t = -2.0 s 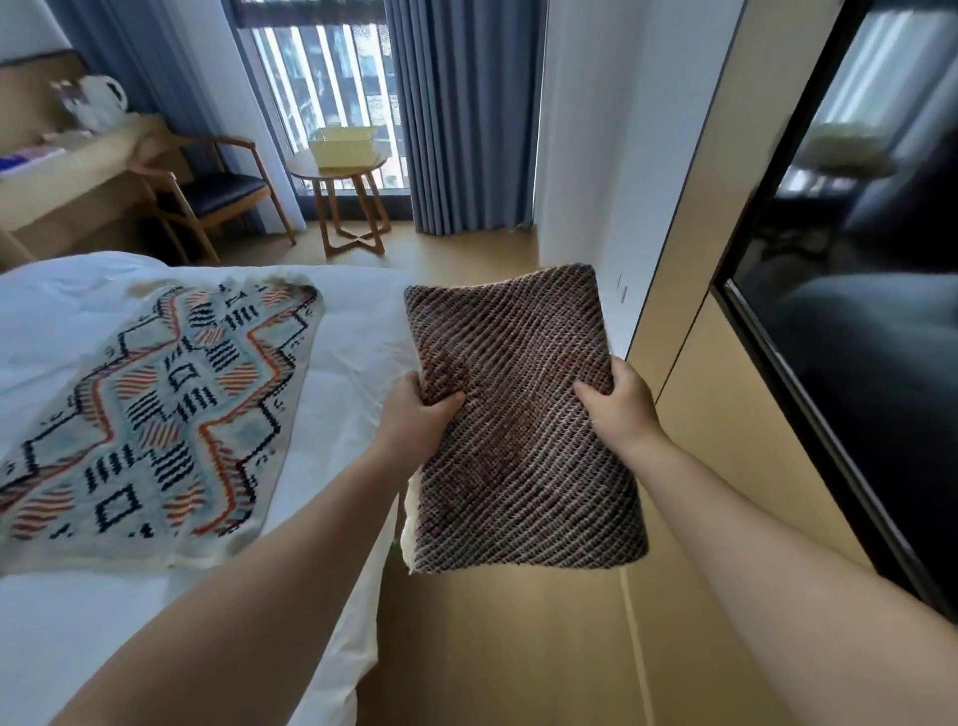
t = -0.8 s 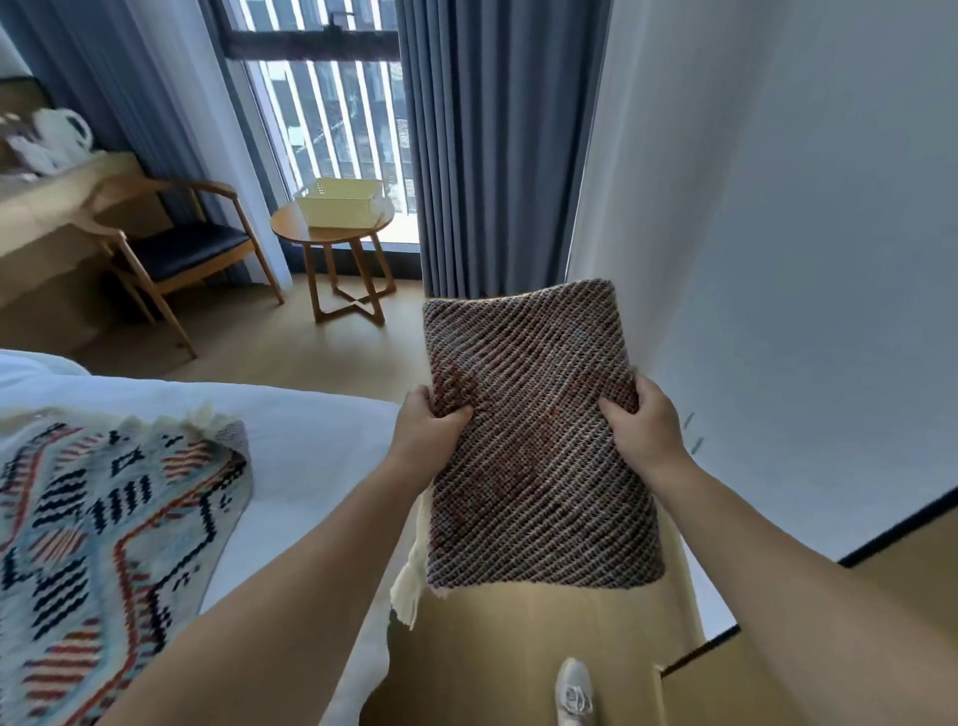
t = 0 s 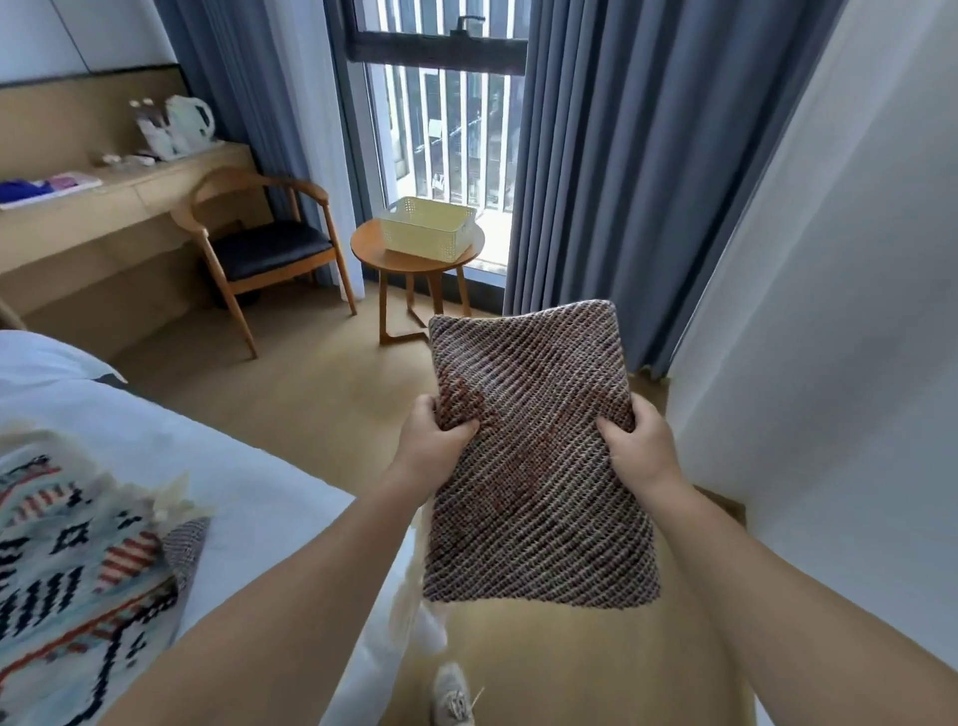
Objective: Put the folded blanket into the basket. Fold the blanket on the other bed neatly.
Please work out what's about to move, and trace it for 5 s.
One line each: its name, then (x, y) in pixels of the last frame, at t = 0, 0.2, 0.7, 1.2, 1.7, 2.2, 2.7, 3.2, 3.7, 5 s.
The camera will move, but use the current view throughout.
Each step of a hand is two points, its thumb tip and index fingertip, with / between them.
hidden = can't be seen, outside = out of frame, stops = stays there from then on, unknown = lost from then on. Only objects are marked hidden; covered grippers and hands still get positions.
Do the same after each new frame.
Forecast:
folded brown knitted blanket: (536, 457) (526, 387) (539, 299) (560, 231) (512, 190) (463, 150) (444, 143) (431, 210) (432, 225) (430, 217)
left hand: (477, 420)/(459, 406) (475, 356)/(460, 346) (503, 272)/(492, 266) (531, 214)/(520, 206) (486, 176)/(473, 177) (438, 140)/(428, 139) (424, 141)/(416, 145) (416, 215)/(409, 221) (416, 221)/(401, 217) (428, 216)/(414, 221)
right hand: (598, 412)/(603, 393) (577, 351)/(583, 336) (578, 271)/(581, 265) (586, 209)/(583, 206) (530, 167)/(526, 164) (476, 131)/(474, 129) (455, 128)/(452, 125) (433, 197)/(426, 194) (424, 215)/(412, 210) (435, 212)/(430, 211)

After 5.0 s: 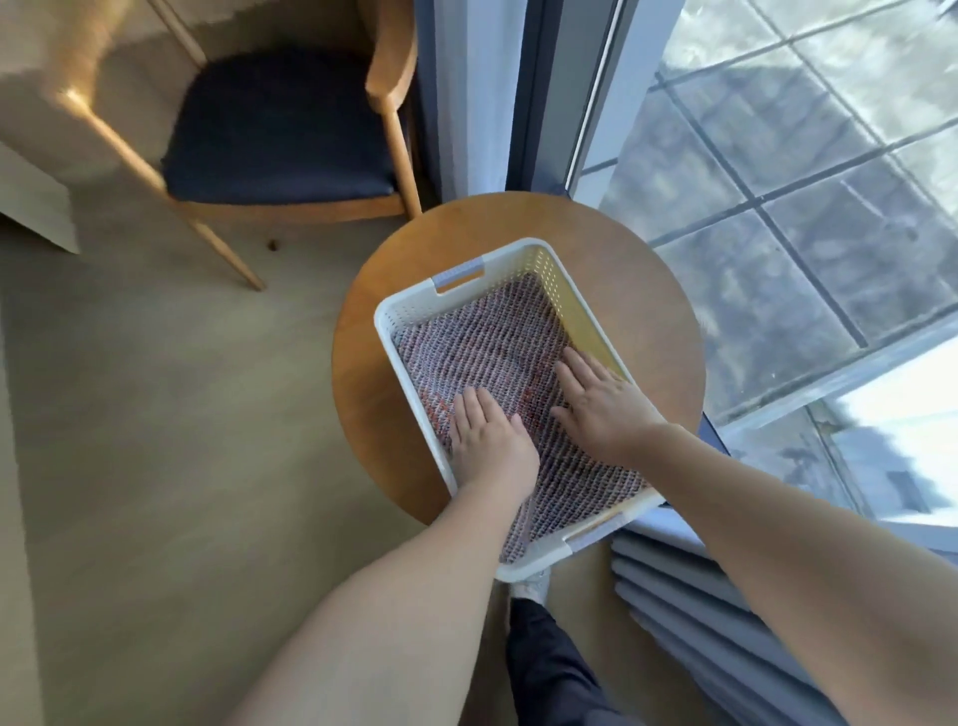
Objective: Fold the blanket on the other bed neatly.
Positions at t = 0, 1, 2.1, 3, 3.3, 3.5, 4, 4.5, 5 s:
right hand: (549, 402)/(559, 355) outside unknown

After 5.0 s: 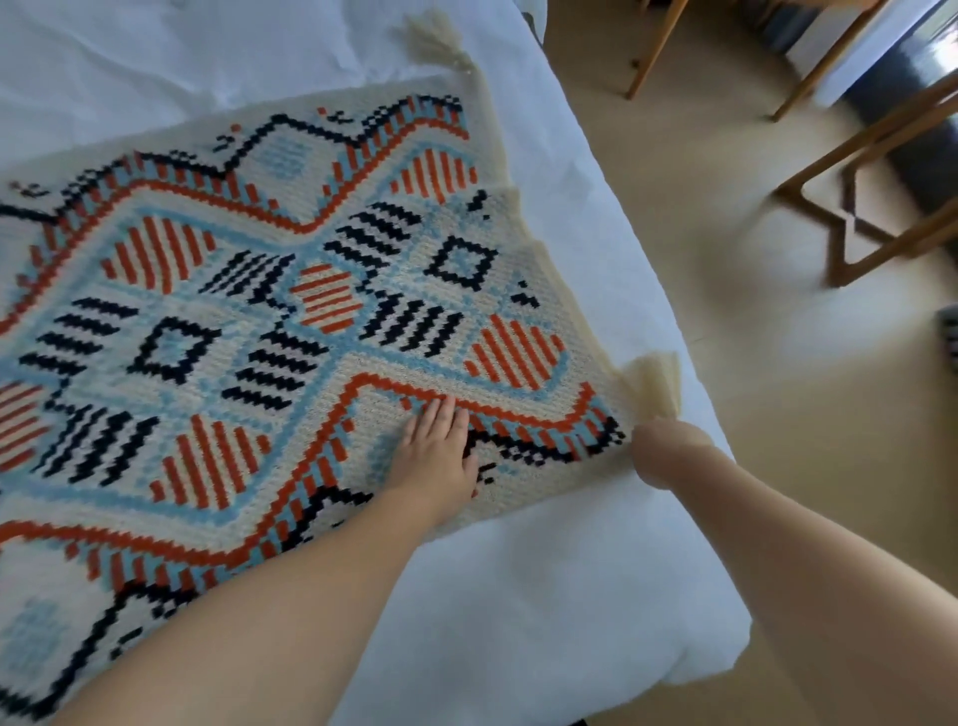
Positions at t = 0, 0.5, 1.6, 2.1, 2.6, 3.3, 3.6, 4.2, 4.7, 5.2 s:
geometric patterned blanket with tassels: (225, 352) (218, 363) (245, 339) (220, 360) (193, 427) (171, 419) (158, 411) (221, 415) (237, 434) (265, 456)
left hand: (474, 443)/(460, 397) (433, 293)/(402, 253) (422, 291)/(397, 255) (353, 213)/(316, 148) (439, 303)/(383, 241) (484, 234)/(440, 195) (518, 142)/(514, 128) (62, 318)/(102, 291) (213, 508)/(244, 482) (319, 571)/(334, 556)
right hand: (661, 456)/(655, 466) (474, 285)/(469, 244) (475, 66)/(466, 75) (555, 135)/(541, 138) (613, 216)/(604, 224) (658, 155)/(647, 162) (643, 71)/(626, 80) (677, 100)/(670, 117) (663, 304)/(645, 313) (697, 421)/(687, 421)

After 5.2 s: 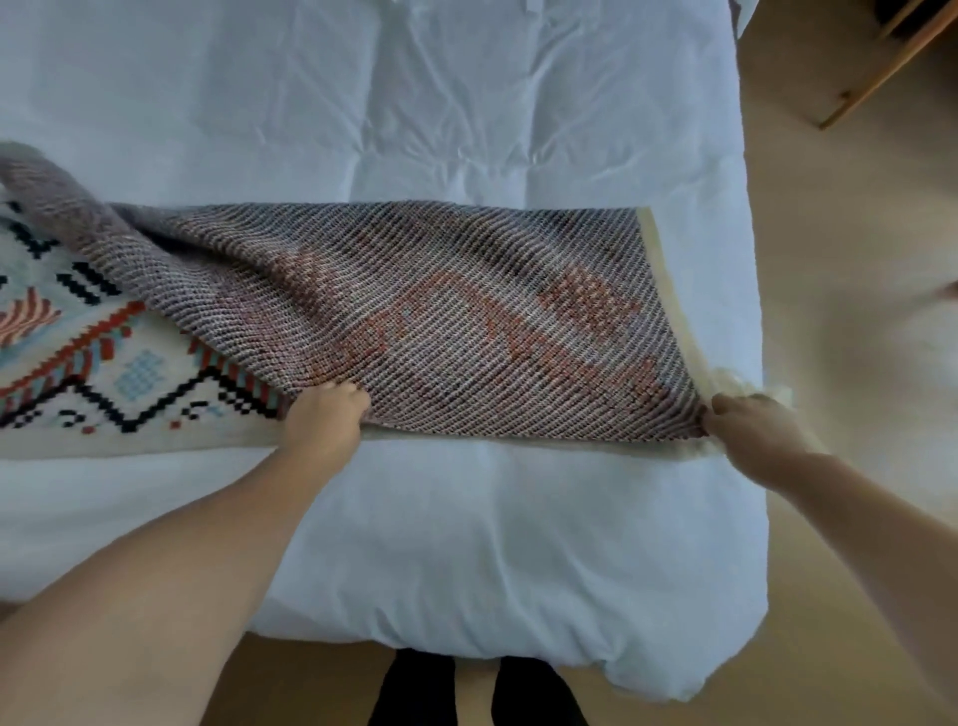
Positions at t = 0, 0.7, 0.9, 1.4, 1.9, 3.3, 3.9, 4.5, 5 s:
left hand: (342, 418)/(358, 415) (248, 534)/(264, 476) (98, 610)/(124, 540) outside outside outside outside outside outside
right hand: (736, 444)/(727, 441) (653, 472)/(629, 467) (524, 485)/(508, 492) (41, 517)/(70, 521) outside (43, 343)/(63, 310) (109, 273)/(115, 252) (106, 272)/(108, 248) (50, 266)/(58, 215)

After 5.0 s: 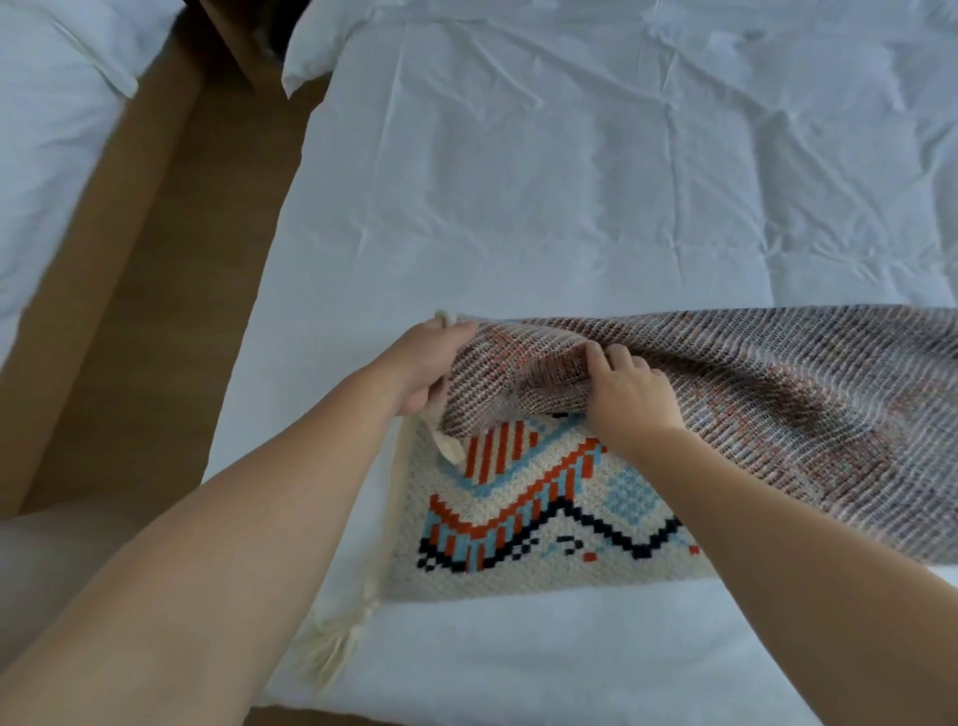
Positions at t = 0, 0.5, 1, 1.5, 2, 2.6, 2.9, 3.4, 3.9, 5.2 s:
geometric patterned blanket with tassels: (718, 427) (686, 433) (672, 441) (704, 454) (683, 443) (740, 445) (708, 424) (711, 416) (709, 418) (737, 438)
left hand: (487, 322)/(482, 333) (446, 398)/(414, 365) (401, 470)/(415, 433) (334, 592)/(364, 573) (443, 404)/(427, 408) (548, 446)/(527, 397) (743, 534)/(718, 468) (812, 566)/(798, 548) (891, 561)/(853, 551) outside
right hand: (599, 390)/(593, 337) (474, 489)/(487, 401) (450, 472)/(447, 459) (530, 566)/(511, 530) (498, 587)/(483, 523) (583, 528)/(598, 471) (799, 538)/(801, 485) (944, 558)/(909, 518) (933, 547)/(928, 560) outside

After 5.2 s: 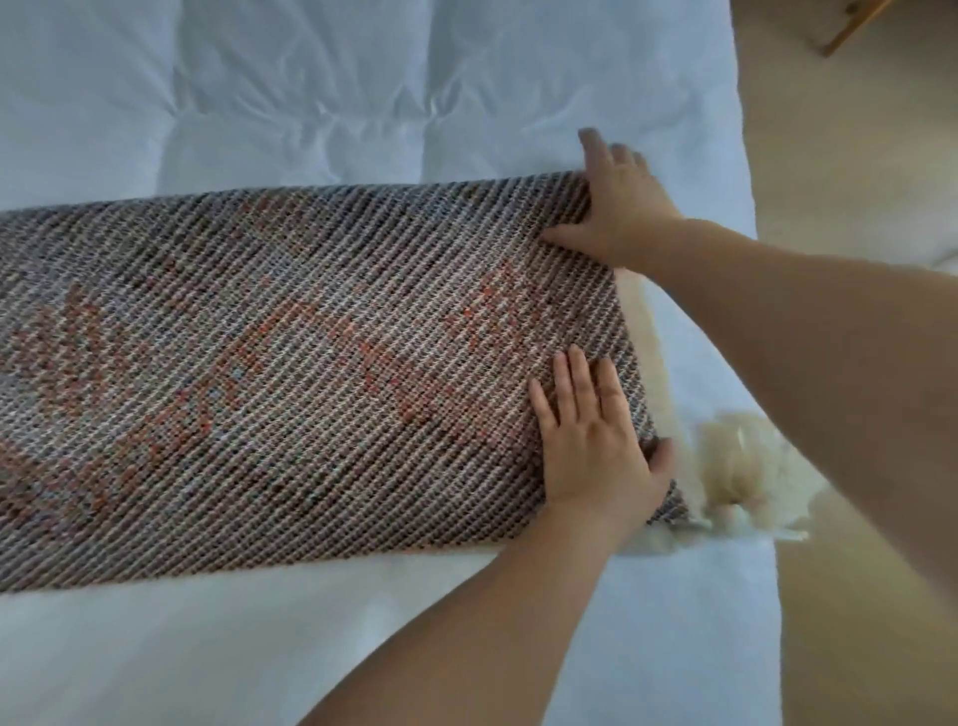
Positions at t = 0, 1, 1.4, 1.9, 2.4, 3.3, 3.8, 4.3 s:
geometric patterned blanket with tassels: (254, 382) outside hidden hidden outside outside outside outside
left hand: (663, 432)/(597, 355) (104, 613)/(97, 565) unknown
right hand: (545, 231)/(584, 137) outside unknown

